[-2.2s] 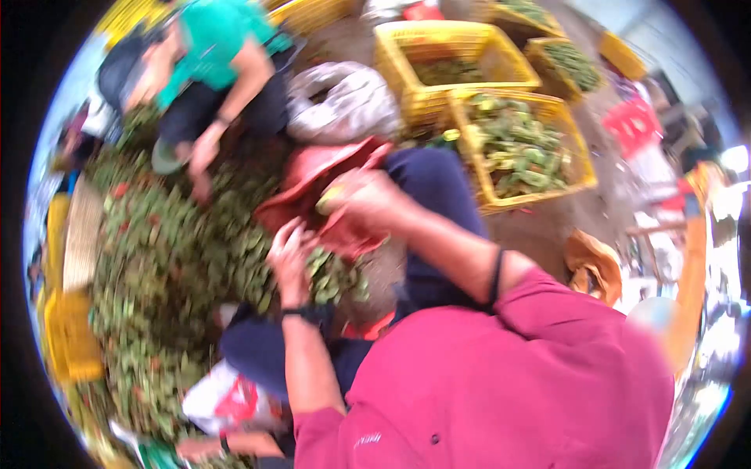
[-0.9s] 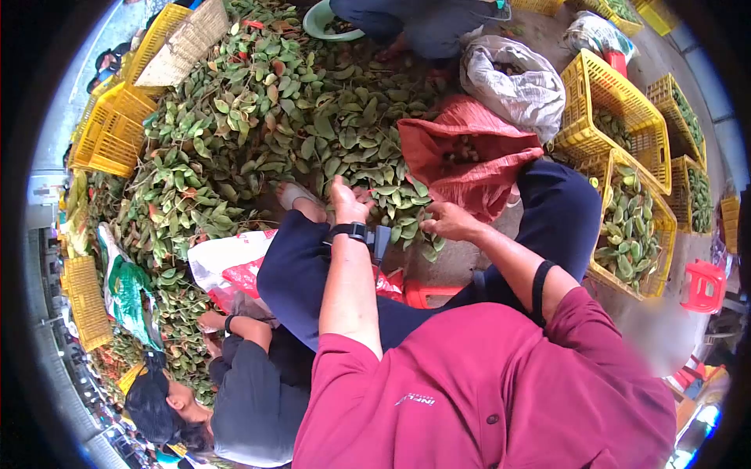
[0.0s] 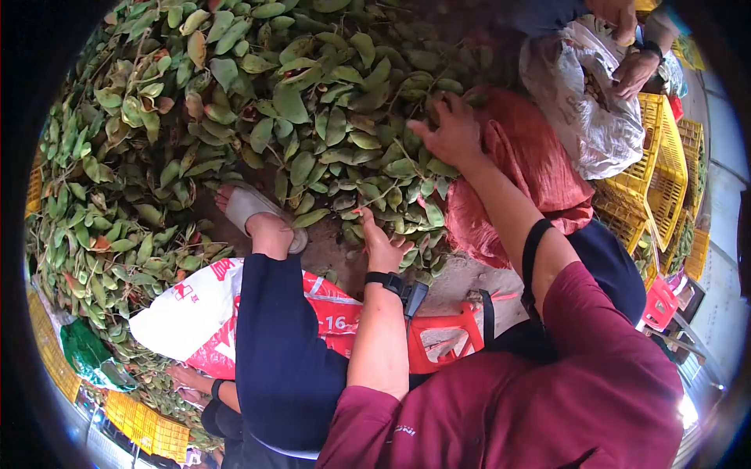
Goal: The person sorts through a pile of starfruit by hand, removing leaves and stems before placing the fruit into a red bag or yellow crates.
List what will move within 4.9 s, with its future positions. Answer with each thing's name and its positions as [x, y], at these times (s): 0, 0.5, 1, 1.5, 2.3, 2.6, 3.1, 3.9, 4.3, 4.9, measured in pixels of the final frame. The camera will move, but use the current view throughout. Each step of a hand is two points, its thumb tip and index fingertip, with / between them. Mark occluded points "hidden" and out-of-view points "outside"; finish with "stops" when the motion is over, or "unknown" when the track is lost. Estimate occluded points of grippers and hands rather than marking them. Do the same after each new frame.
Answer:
bunch of green starfruit-like pods with a long stem: [381, 185] [381, 185] [371, 200] [360, 214] [371, 276] [362, 271] [473, 364] [480, 362] [479, 354] [456, 351]
left hand: [363, 205]/[387, 223] [351, 206]/[386, 214] [357, 200]/[385, 195] [353, 220]/[366, 206] [336, 280]/[358, 238] [325, 287]/[350, 239] [447, 383]/[486, 336] [459, 379]/[493, 346] [449, 372]/[490, 334] [423, 371]/[456, 327]
right hand: [413, 126]/[437, 99] [375, 175]/[394, 125] [386, 197]/[381, 158] [368, 206]/[372, 174] [467, 203]/[443, 172] [529, 262]/[507, 226] [535, 395]/[573, 362] [498, 354]/[506, 343] [501, 357]/[502, 327] [541, 374]/[522, 366]

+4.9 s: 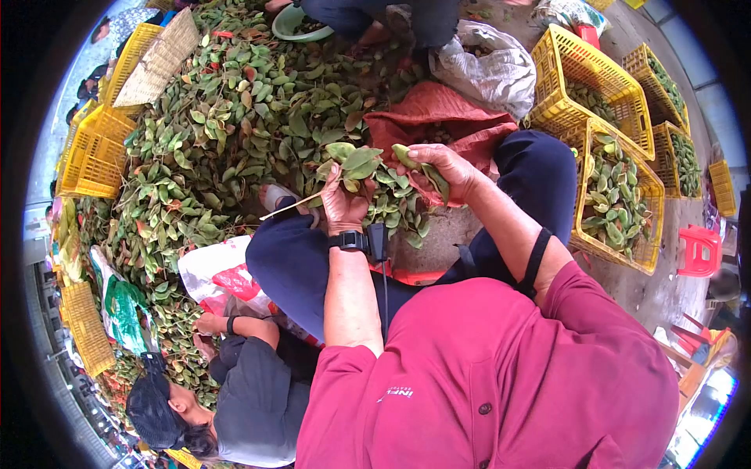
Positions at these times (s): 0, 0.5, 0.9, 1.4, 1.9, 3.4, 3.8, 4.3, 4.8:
bunch of green starfruit-like pods with a long stem: [354, 163] [360, 172] [383, 179] [381, 179] [374, 176] [406, 192] [412, 193] [416, 189] [420, 193]
small handful of green pods: [420, 168] [418, 161] [431, 187] [437, 168] hidden hidden hidden hidden hidden
left hand: [329, 165]/[350, 148] [335, 163]/[361, 154] [366, 170]/[387, 159] [367, 169]/[379, 167] [360, 163]/[376, 161] [407, 188]/[413, 176] [414, 191]/[417, 171] [415, 188]/[414, 163] [421, 188]/[418, 167]
right hand: [410, 153]/[399, 157] [407, 146]/[400, 150] [402, 166]/[396, 173] [427, 145]/[420, 144] [447, 185]/[447, 185] [413, 164]/[417, 168] [424, 182]/[421, 174] [423, 158]/[412, 171] [422, 164]/[421, 174]

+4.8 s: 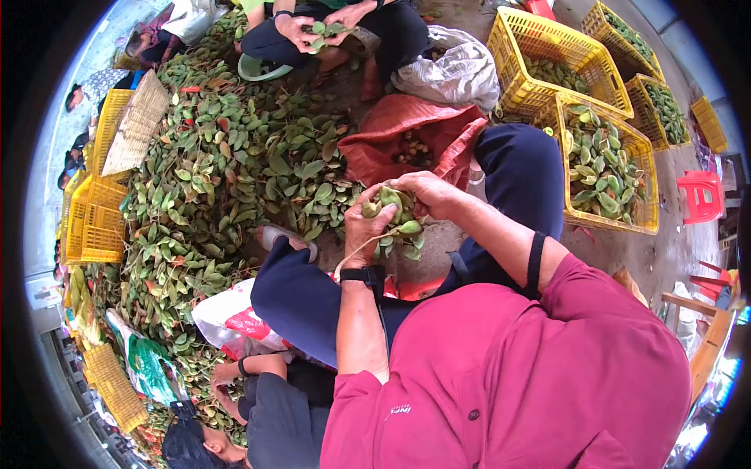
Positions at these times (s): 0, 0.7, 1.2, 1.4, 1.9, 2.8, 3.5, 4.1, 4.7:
bunch of green starfruit-like pods with a long stem: [395, 211] [404, 217] [380, 199] [373, 197] [372, 198] [353, 210] [373, 195] [349, 215] [379, 199]
small handful of green pods: hidden hidden [405, 152] [417, 139] [420, 120] [605, 40] hidden hidden hidden
left hand: [394, 207]/[388, 187] [414, 220]/[406, 203] [374, 194]/[369, 184] [366, 190]/[361, 181] [358, 195]/[356, 188] [333, 204]/[350, 187] [351, 190]/[373, 174] [330, 210]/[340, 199] [357, 197]/[367, 192]
right hand: [392, 183]/[393, 193] [407, 203]/[406, 212] [404, 147]/[399, 149] [415, 133]/[410, 133] [416, 123]/[410, 118] [577, 36]/[574, 28] [576, 135]/[566, 137] [404, 175]/[387, 182] [381, 193]/[385, 188]

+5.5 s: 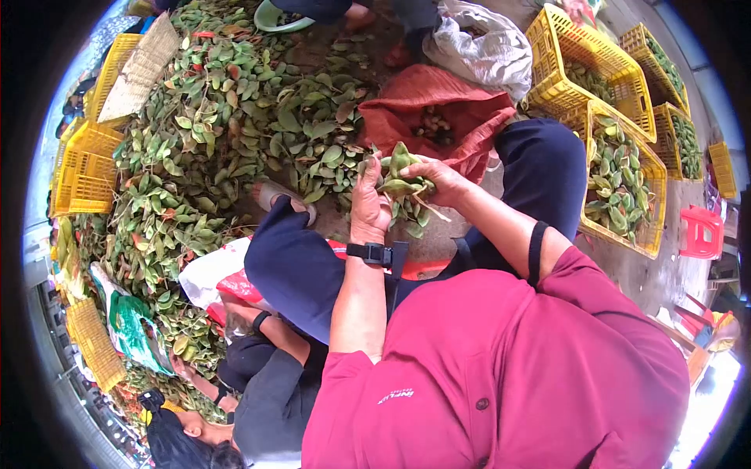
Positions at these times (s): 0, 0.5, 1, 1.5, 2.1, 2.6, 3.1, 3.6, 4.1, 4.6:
bunch of green starfruit-like pods with a long stem: [399, 174] [404, 165] [418, 168] [475, 128] [635, 77] hidden hidden hidden hidden hidden
left hand: [369, 159]/[382, 155] [362, 156]/[388, 150] [377, 166]/[383, 152] [368, 154]/[387, 155] [392, 171]/[392, 165] [400, 173]/[409, 177] [276, 153]/[293, 147] [330, 146]/[341, 146] [285, 151]/[299, 154] [311, 173]/[319, 184]
right hand: [403, 170]/[392, 162] [411, 158]/[401, 162] [427, 163]/[398, 160] [505, 133]/[464, 117] [635, 78]/[608, 60] [423, 196]/[427, 186] [653, 75]/[646, 70] [655, 137]/[647, 130] [632, 98]/[617, 86] [364, 186]/[370, 185]

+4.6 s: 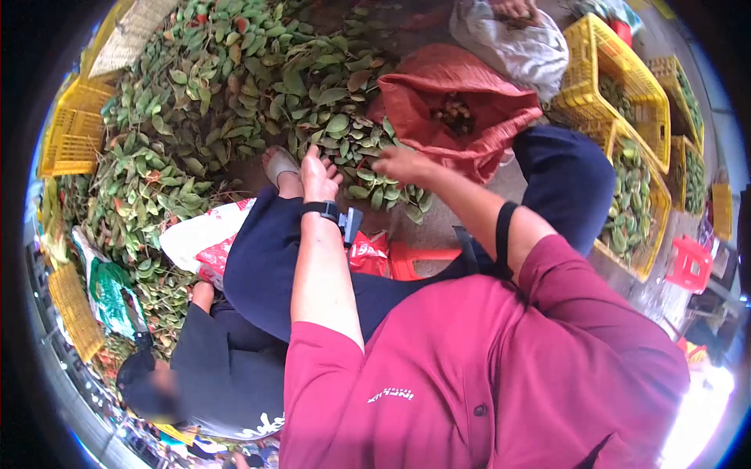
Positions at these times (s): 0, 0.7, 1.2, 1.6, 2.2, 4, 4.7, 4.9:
loose bunch of green pods and leaves: [385, 188] [385, 188] [373, 163] [369, 153] [368, 157] [681, 88] hidden hidden
green starfruit-like pod with a stem: hidden hidden hidden hidden hidden [695, 110] [674, 166] [600, 192]
left hand: [315, 145]/[322, 157] [361, 177]/[384, 194] [348, 163]/[370, 173] [362, 155]/[371, 154] [352, 158]/[362, 153] [666, 93]/[662, 83] [584, 141]/[570, 113] [592, 162]/[580, 127]
right hand: [375, 167]/[379, 166] [384, 164]/[397, 160] [360, 140]/[384, 134] [367, 156]/[380, 136] [370, 172]/[373, 150] [694, 105]/[688, 101] [679, 193]/[658, 156] [619, 216]/[575, 190]

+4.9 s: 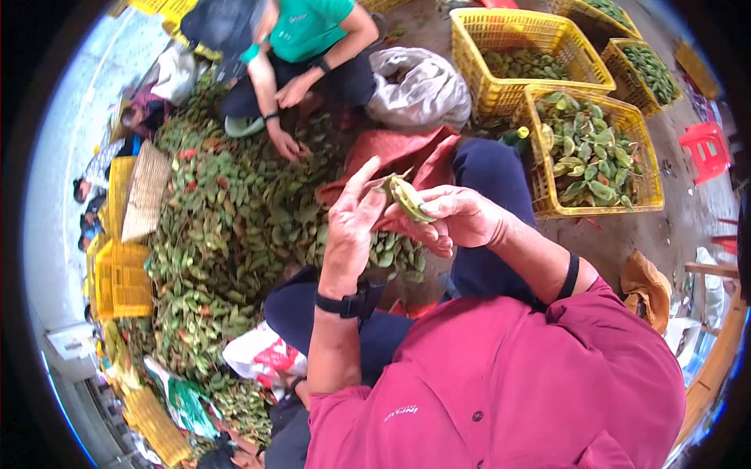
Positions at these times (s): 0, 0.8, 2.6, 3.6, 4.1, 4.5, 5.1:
green starfruit-like pod with a stem: [408, 199] [355, 226] hidden [334, 214] [327, 211] [342, 214] [357, 195]
left hand: [379, 189]/[381, 165] [345, 227]/[344, 217] [338, 226]/[340, 221] [315, 214]/[319, 214] [313, 218]/[315, 206] [327, 230]/[320, 209] [318, 223]/[318, 216]
right hand: [434, 204]/[395, 212] [356, 214]/[354, 232] [359, 235]/[351, 232] [351, 212]/[349, 209] [327, 204]/[328, 203] [345, 222]/[338, 212] [362, 191]/[365, 190]

